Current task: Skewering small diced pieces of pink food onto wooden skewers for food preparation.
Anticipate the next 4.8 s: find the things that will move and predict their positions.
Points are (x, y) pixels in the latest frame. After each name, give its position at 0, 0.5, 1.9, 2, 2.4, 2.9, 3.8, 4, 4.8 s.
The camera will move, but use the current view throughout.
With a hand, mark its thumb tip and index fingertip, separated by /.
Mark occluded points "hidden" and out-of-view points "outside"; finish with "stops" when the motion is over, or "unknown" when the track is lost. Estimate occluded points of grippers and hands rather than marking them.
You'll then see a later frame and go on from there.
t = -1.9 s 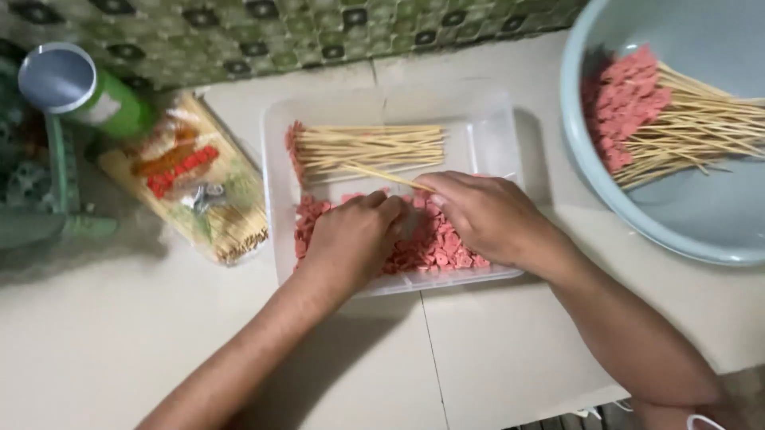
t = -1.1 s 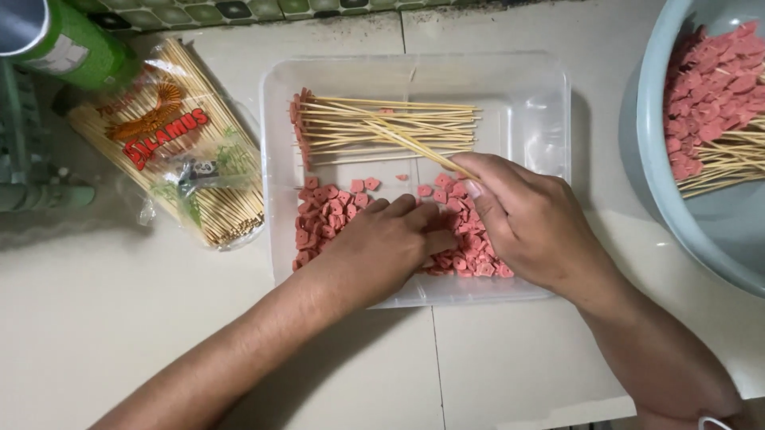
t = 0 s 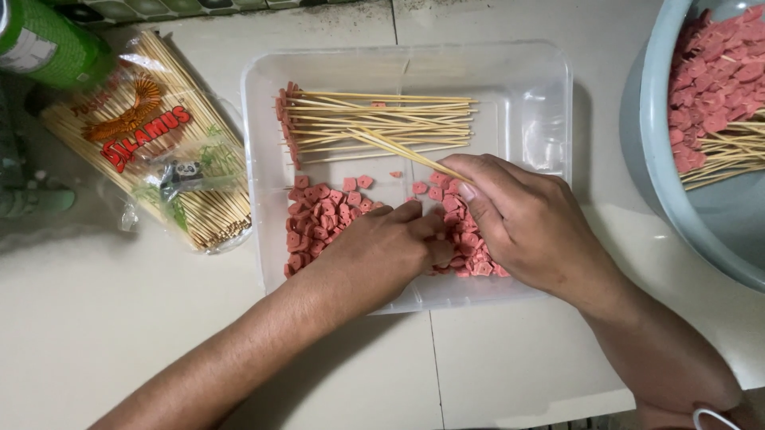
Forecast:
a few wooden skewers: (418, 158) (417, 160) (463, 156) (457, 156) (448, 157) stops
diced pink food piece: hidden hidden (339, 132) (304, 112) (338, 131) (338, 129) (342, 127) (344, 128) (362, 119)
left hand: (411, 259)/(447, 254) (415, 257)/(448, 252) (342, 158)/(344, 121) (302, 129)/(301, 90) (328, 142)/(339, 110) (328, 145)/(330, 107) (336, 145)/(335, 121) (336, 148)/(334, 123) (313, 135)/(328, 120)
right hand: (469, 189)/(447, 161) (470, 191)/(446, 163) (482, 183)/(475, 166) (482, 186)/(473, 172) stops

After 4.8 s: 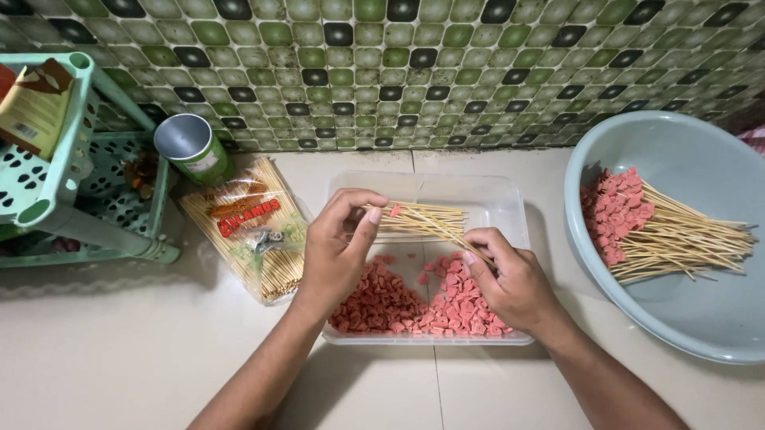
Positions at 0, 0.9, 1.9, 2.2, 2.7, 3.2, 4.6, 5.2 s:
a few wooden skewers: (447, 236) (447, 241) (396, 213) (390, 213) (396, 212) (427, 275) (424, 257) (423, 255)
left hand: (374, 211)/(384, 204) (370, 216)/(380, 205) (425, 360)/(437, 350) (420, 360)/(439, 349) (415, 366)/(437, 351) (419, 357)/(437, 349) (448, 369)/(445, 353) (362, 280)/(364, 283)
right hand: (470, 257)/(461, 248) (470, 258)/(459, 247) (404, 216)/(405, 212) (404, 217)/(401, 211) (415, 212)/(406, 203) (454, 294)/(442, 282) (458, 273)/(441, 259) (458, 268)/(443, 260)

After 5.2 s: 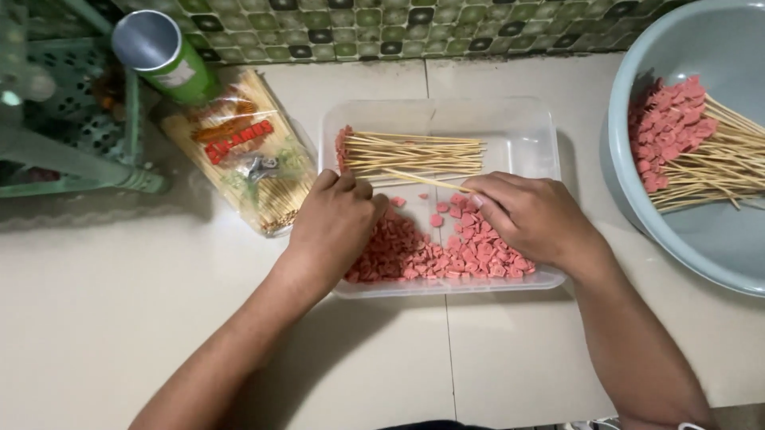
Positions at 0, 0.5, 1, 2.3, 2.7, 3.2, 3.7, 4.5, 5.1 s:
a few wooden skewers: (438, 183) (438, 187) (438, 186) (458, 178) (457, 178) (456, 178) (466, 164) stops
diced pink food piece: hidden hidden hidden (390, 158) (392, 158) (394, 165) (405, 140) (399, 149) (401, 146)
left hand: (370, 211)/(373, 214) (370, 210)/(376, 210) (364, 210)/(373, 208) (391, 171)/(382, 156) (385, 164)/(384, 155) (381, 162)/(389, 152) (385, 203)/(382, 186) (394, 204)/(390, 171) (391, 200)/(394, 159)
right hand: (477, 198)/(460, 189) (476, 200)/(461, 190) (477, 199)/(461, 191) (495, 194)/(490, 186) (493, 195)/(489, 187) (492, 194)/(488, 188) (495, 184)/(494, 176) (499, 189)/(496, 180) (496, 190)/(494, 180)

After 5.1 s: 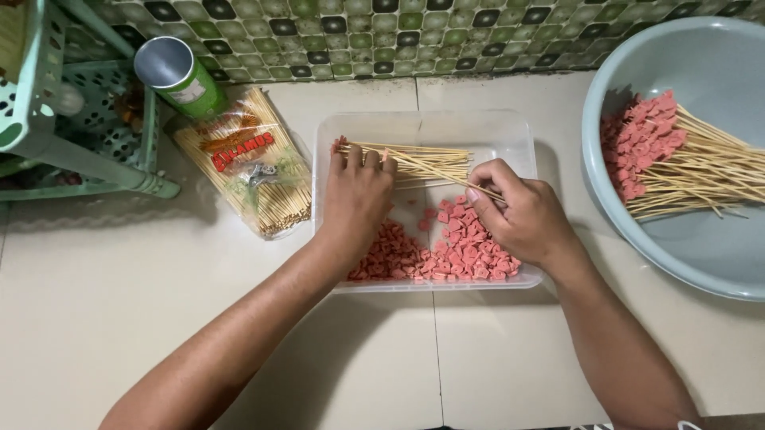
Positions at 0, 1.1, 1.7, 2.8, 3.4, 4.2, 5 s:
a few wooden skewers: (442, 174) (386, 163) (384, 166) (423, 168) (422, 167) (443, 166) (441, 172)
left hand: (381, 206)/(383, 167) (409, 256)/(394, 253) (405, 255)/(394, 254) (397, 226)/(403, 218) (417, 215)/(425, 206) (388, 152)/(377, 146) (379, 145)/(369, 134)
right hand: (473, 195)/(471, 185) (409, 168)/(407, 170) (410, 172)/(406, 170) (465, 186)/(444, 180) (465, 190)/(447, 180) (478, 186)/(462, 177) (473, 187)/(455, 179)

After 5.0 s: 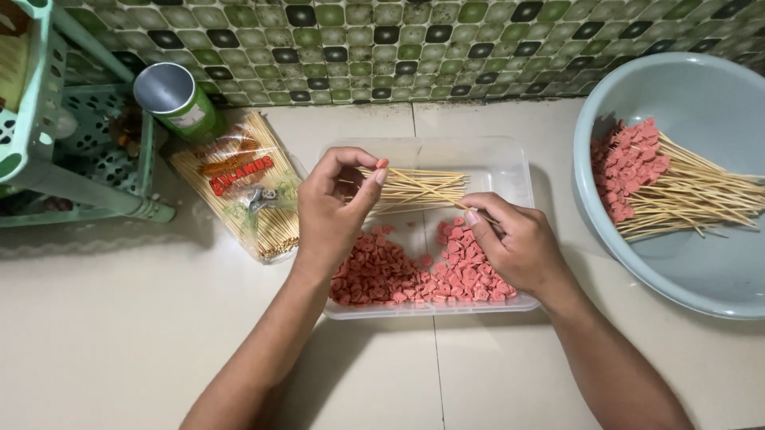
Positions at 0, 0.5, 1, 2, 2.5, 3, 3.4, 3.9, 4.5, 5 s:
a few wooden skewers: (442, 197) (446, 199) (419, 203) (362, 206) hidden hidden hidden hidden hidden hidden
diced pink food piece: (382, 164) (391, 170) (365, 200) hidden hidden hidden hidden hidden hidden hidden
left hand: (383, 173)/(373, 162) (387, 182)/(383, 173) (420, 303)/(403, 297) (310, 283)/(288, 259) (285, 260)/(209, 191) (283, 254)/(211, 189) (269, 245)/(206, 192) (272, 250)/(210, 192) (274, 246)/(212, 189) (281, 243)/(210, 190)
right hand: (474, 212)/(457, 205) (475, 214)/(458, 208) (458, 207)/(452, 205) (371, 211)/(364, 198) (275, 226)/(281, 226) (260, 236)/(281, 224) (258, 239)/(277, 224) (243, 244)/(268, 227) (243, 237)/(265, 237) (259, 255)/(290, 266)

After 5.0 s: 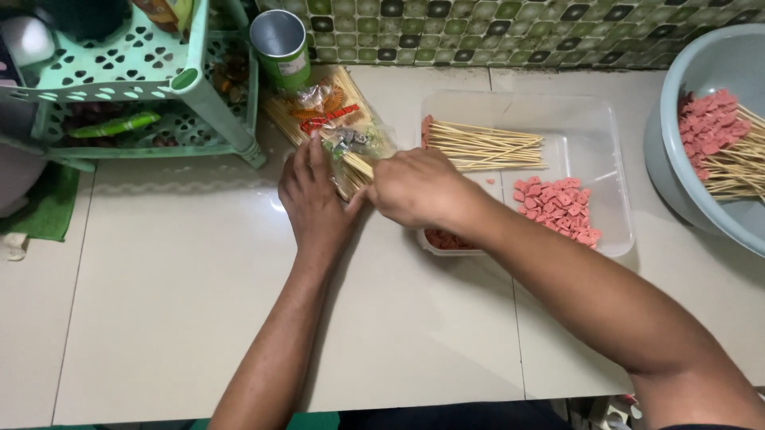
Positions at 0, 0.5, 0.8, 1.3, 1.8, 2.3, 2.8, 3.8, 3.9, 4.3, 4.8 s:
bundle of bare wooden skewers: (362, 167) (423, 191) (528, 139) (547, 117) (547, 102) (582, 122) (582, 128) (585, 126) (589, 128) (581, 130) (520, 76)
single wooden skewer: hidden hidden hidden hidden (577, 112) (622, 114) (628, 122) (620, 127) (630, 122) outside (548, 147)
left hand: (368, 192)/(314, 133) (389, 203)/(317, 134) (386, 189)/(345, 143) (569, 137)/(588, 143) (560, 132)/(566, 148) (588, 149)/(586, 169) (587, 156)/(589, 176) (583, 156)/(590, 176) (588, 157)/(593, 176) (577, 162)/(578, 183) (515, 89)/(547, 117)
right hand: (375, 188)/(395, 204) (472, 225)/(481, 236) (579, 195)/(583, 209) (549, 213)/(548, 210) (575, 102)/(567, 106) (626, 95)/(634, 77) (630, 98)/(623, 92) (656, 76)/(649, 77) (669, 71)/(664, 74) outside (548, 239)/(532, 233)

